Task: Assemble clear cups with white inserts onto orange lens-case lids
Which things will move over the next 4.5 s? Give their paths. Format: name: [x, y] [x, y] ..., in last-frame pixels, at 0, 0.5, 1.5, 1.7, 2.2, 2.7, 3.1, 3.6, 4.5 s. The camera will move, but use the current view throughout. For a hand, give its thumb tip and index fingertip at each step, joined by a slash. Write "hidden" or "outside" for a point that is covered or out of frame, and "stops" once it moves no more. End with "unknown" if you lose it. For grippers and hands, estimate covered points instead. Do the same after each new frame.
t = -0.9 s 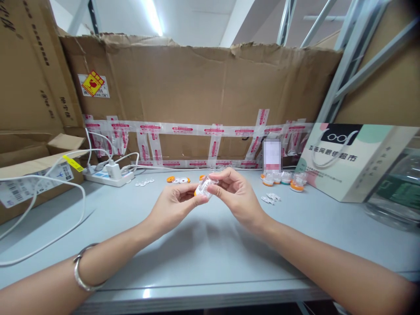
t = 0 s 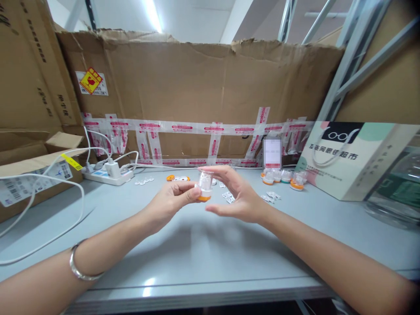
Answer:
orange lens-case lid with white insert: [204, 192] [209, 196] [205, 193] [199, 193] [200, 203] [201, 209] [202, 212] [200, 212] [200, 188]
clear plastic cup: [205, 180] [211, 183] [206, 182] [204, 186] [205, 197] [206, 200] [209, 203] [210, 196] [210, 209]
left hand: [204, 192]/[210, 194] [206, 205]/[210, 186] [205, 195]/[206, 188] [205, 199]/[204, 191] [204, 207]/[207, 205] [207, 214]/[208, 211] [206, 218]/[207, 217] [204, 218]/[208, 212] [204, 198]/[207, 183]
right hand: [208, 208]/[204, 174] [209, 203]/[206, 174] [203, 205]/[204, 174] [207, 192]/[206, 183] [202, 199]/[204, 193] [205, 204]/[201, 199] [202, 206]/[208, 203] [212, 198]/[208, 194] [205, 197]/[203, 191]

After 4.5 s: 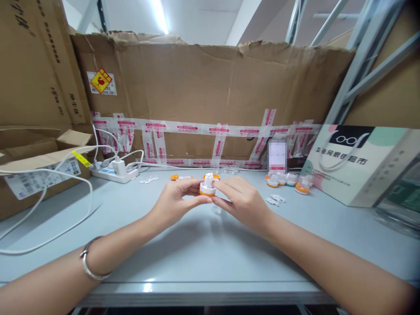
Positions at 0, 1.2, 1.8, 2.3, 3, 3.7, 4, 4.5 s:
orange lens-case lid with white insert: [207, 188] [207, 185] [208, 187] [207, 190] [206, 189] [207, 189] [207, 189] [197, 173]
left hand: [211, 198]/[214, 183] [206, 196]/[205, 182] [210, 195]/[202, 180] [208, 199]/[200, 186] [211, 199]/[200, 193] [212, 198]/[196, 189] [211, 197]/[204, 182] [195, 176]/[194, 172]
right hand: [211, 197]/[210, 191] [210, 187]/[204, 182] [209, 190]/[204, 186] [206, 192]/[204, 192] [206, 193]/[204, 189] [205, 192]/[211, 192] [206, 190]/[210, 191] [213, 207]/[213, 192]

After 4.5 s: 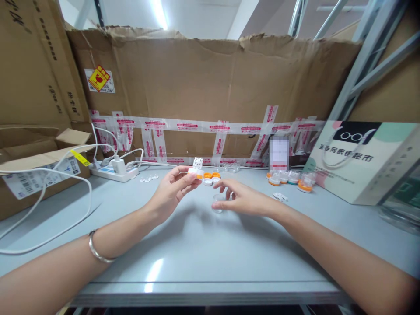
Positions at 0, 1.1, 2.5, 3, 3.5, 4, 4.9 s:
orange lens-case lid with white insert: [196, 171] [207, 188] [211, 191] [214, 193] [216, 195] [214, 194] [205, 196]
clear plastic cup: [219, 202] [215, 179] [217, 181] [218, 180] [220, 186] [215, 185] [210, 187]
left hand: [194, 174]/[193, 171] [204, 186]/[210, 190] [209, 191]/[217, 187] [211, 192]/[218, 188] [217, 204]/[221, 189] [217, 197]/[225, 187] [212, 197]/[216, 195]
right hand: [214, 206]/[213, 191] [220, 171]/[217, 166] [218, 190]/[214, 170] [217, 196]/[213, 170] [218, 203]/[213, 178] [219, 197]/[209, 175] [211, 190]/[212, 185]

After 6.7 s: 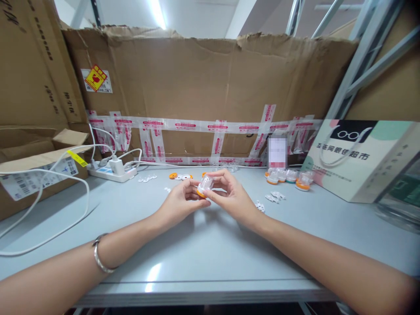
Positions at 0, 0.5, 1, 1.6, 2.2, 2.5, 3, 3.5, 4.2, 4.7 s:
orange lens-case lid with white insert: [202, 190] [231, 164] [283, 178] [279, 178] [287, 185] stops
clear plastic cup: [206, 183] [235, 156] [285, 171] [282, 172] [284, 175] [285, 176] stops
small white plastic gear: hidden hidden hidden hidden [184, 182] [201, 203] [200, 204] [200, 204] hidden hidden
round white plastic disc: [186, 177] [186, 177] [186, 177] [186, 177] [186, 177] [186, 177] [186, 177] [185, 181] [199, 202] [200, 202]
left hand: [210, 202]/[205, 188] [204, 196]/[199, 180] [193, 182]/[193, 170] [141, 178]/[145, 177] [185, 179]/[185, 181] [203, 202]/[204, 202] [178, 180]/[179, 177] [182, 184]/[184, 184] [196, 203]/[198, 207] [155, 185]/[156, 186]
right hand: [204, 192]/[207, 178] [229, 163]/[236, 151] [286, 181]/[288, 171] [281, 185]/[284, 171] [259, 151]/[261, 144] [236, 166]/[235, 160] [231, 171]/[229, 169] [228, 174]/[226, 172] [225, 177]/[223, 176] [207, 198]/[204, 194]

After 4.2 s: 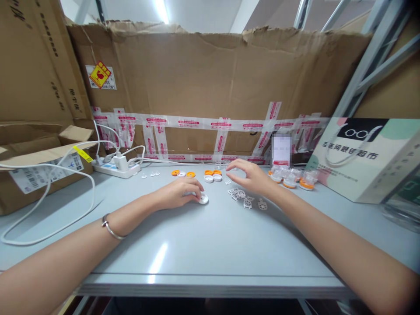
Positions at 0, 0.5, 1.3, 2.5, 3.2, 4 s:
left hand: [199, 199]/[201, 204] [159, 181]/[160, 182] [144, 194]/[147, 193] [144, 191]/[145, 194] [143, 189]/[147, 192] [200, 199]/[199, 201]
right hand: [229, 174]/[227, 173] [210, 195]/[208, 190] [203, 204]/[203, 198] unknown

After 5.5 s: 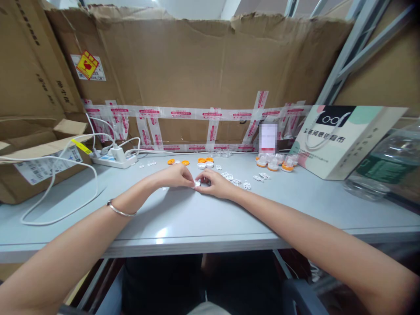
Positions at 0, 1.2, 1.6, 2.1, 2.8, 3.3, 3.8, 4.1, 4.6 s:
left hand: [194, 186]/[192, 187] [193, 182]/[194, 183] [194, 183]/[197, 183] [191, 174]/[193, 176] [194, 180]/[195, 180] [187, 178]/[190, 180] [190, 184]/[196, 185] [188, 181]/[193, 182] [186, 187]/[192, 185]

